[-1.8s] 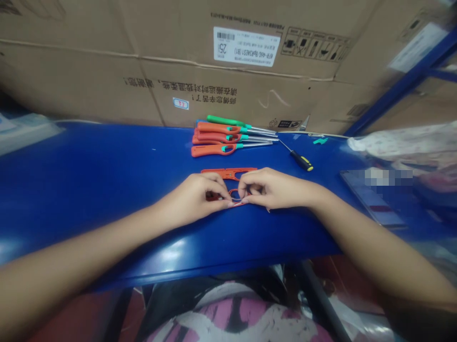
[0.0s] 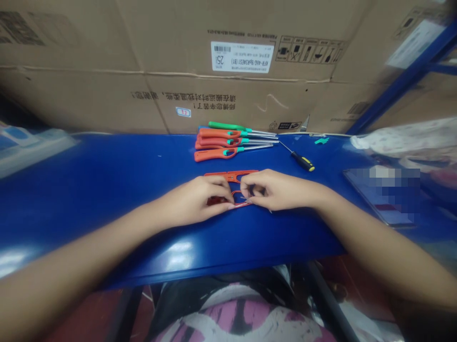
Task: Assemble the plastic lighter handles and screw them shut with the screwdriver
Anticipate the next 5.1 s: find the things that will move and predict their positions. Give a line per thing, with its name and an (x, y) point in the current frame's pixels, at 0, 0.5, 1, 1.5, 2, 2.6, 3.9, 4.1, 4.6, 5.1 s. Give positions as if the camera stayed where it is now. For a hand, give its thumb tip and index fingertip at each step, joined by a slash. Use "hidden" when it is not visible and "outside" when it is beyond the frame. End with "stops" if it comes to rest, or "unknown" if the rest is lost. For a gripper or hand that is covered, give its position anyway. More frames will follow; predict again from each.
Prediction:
green plastic trigger: (321, 141) (321, 141) (321, 141) (321, 141) (301, 145) (269, 152) (245, 187) (244, 193) (241, 193) (237, 196)
left hand: (230, 208)/(235, 208) (229, 208)/(235, 207) (228, 202)/(231, 200) (223, 202)/(228, 202) (224, 205)/(228, 205) (226, 203)/(230, 204) (227, 200)/(231, 197) (227, 202)/(233, 196) stops
right hand: (253, 201)/(249, 202) (251, 200)/(251, 199) (248, 203)/(241, 204) (247, 177)/(248, 182) (312, 141)/(315, 133) (266, 158)/(264, 151) (250, 189)/(247, 186) (248, 192)/(248, 191) (248, 195)/(250, 196) (246, 199)/(247, 204)

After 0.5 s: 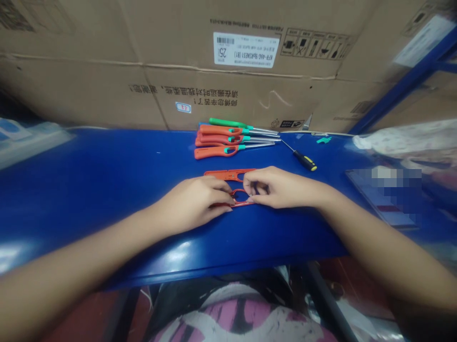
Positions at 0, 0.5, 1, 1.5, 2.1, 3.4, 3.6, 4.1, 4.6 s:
green plastic trigger: (323, 140) (323, 140) (323, 140) (304, 144) (272, 151) (247, 187) (246, 193) (243, 193) (238, 196)
left hand: (230, 208)/(236, 207) (229, 201)/(232, 200) (223, 202)/(229, 201) (225, 205)/(229, 205) (227, 203)/(231, 203) (228, 200)/(232, 196) stops
right hand: (253, 200)/(253, 199) (250, 203)/(243, 204) (249, 176)/(250, 181) (314, 141)/(318, 132) (268, 156)/(267, 149) (252, 189)/(249, 185) (250, 191)/(249, 190) (250, 194)/(252, 195) (248, 198)/(248, 204)

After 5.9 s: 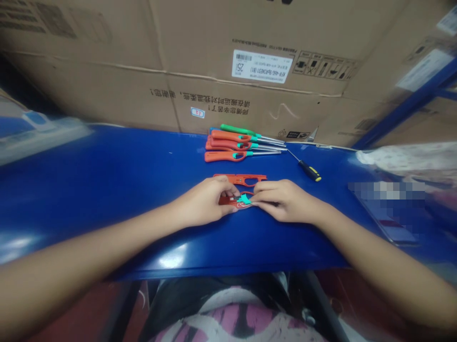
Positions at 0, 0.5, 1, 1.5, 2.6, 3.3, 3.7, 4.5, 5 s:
orange lighter body with metal nozzle: (245, 201) (245, 200) (246, 200) (247, 200) (248, 200) (254, 200) (256, 199) (251, 199) (249, 199)
left hand: (237, 208)/(238, 198) (236, 206)/(242, 195) (237, 206)/(241, 200) (235, 206)/(242, 204) (236, 207)/(236, 208) (233, 204)/(241, 206) (238, 204)/(243, 205) (239, 187)/(239, 181) (240, 187)/(236, 187)
right hand: (256, 203)/(253, 208) (258, 201)/(251, 202) (257, 208)/(248, 203) (257, 205)/(256, 205) (258, 203)/(252, 205) (312, 148)/(316, 143) (312, 150)/(316, 145) (247, 202)/(250, 188) (250, 199)/(249, 197)

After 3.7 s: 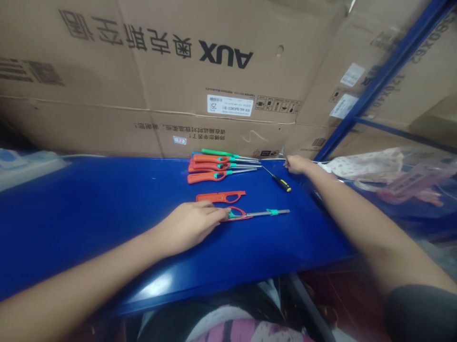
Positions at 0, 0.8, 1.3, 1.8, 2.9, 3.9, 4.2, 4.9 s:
small metal igniter piece: hidden (221, 204) (220, 203) (219, 203) (220, 209) stops
left hand: (220, 221)/(225, 221) (219, 206)/(220, 200) (220, 206)/(217, 206) (221, 197)/(209, 214) (222, 204)/(219, 215) (222, 206)/(215, 221) (222, 207)/(218, 220) (220, 207)/(211, 220)
right hand: (282, 166)/(284, 161) (228, 218)/(230, 205) (232, 216)/(230, 214) (228, 215)/(230, 215) (226, 212)/(227, 214) stops

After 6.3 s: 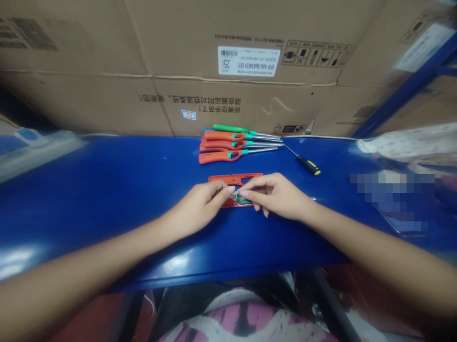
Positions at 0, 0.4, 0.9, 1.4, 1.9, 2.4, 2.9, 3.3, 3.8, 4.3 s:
small metal igniter piece: (236, 194) (236, 195) (237, 197) (229, 198) (228, 199) (227, 199) (227, 198) (228, 200) hidden hidden
left hand: (234, 189)/(224, 204) (236, 190)/(225, 205) (236, 191)/(228, 206) (228, 196)/(226, 196) (219, 200)/(220, 198) (215, 203)/(217, 199) (217, 202)/(219, 201) (226, 202)/(224, 195) (230, 204)/(238, 205) (230, 202)/(237, 203)
right hand: (239, 195)/(238, 197) (236, 197)/(242, 199) (239, 195)/(242, 199) (249, 205)/(243, 196) (249, 205)/(240, 195) (247, 205)/(236, 194) (247, 224)/(228, 203) (255, 201)/(245, 199) (252, 199)/(248, 201) (255, 188)/(248, 189)

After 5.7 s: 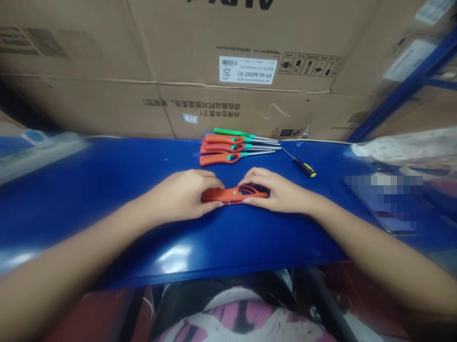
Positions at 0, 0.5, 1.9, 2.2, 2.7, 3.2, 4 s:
orange lighter body with metal nozzle: (243, 198) (242, 199) (239, 181) (241, 178) (245, 171) (242, 188) (242, 178)
orange handle cover half: (234, 194) (234, 196) (232, 179) (234, 175) (238, 167) (236, 185) (235, 176)
green plastic trigger: (242, 193) (241, 194) hidden hidden (249, 173) hidden hidden
left hand: (219, 203)/(222, 195) (215, 204)/(220, 197) (217, 184)/(217, 181) (222, 183)/(222, 177) (224, 174)/(221, 172) (228, 194)/(231, 184) (223, 188)/(223, 182)
right hand: (246, 202)/(238, 189) (244, 205)/(237, 192) (252, 185)/(253, 182) (256, 182)/(258, 180) (261, 172)/(260, 171) (250, 186)/(249, 191) (255, 183)/(254, 179)

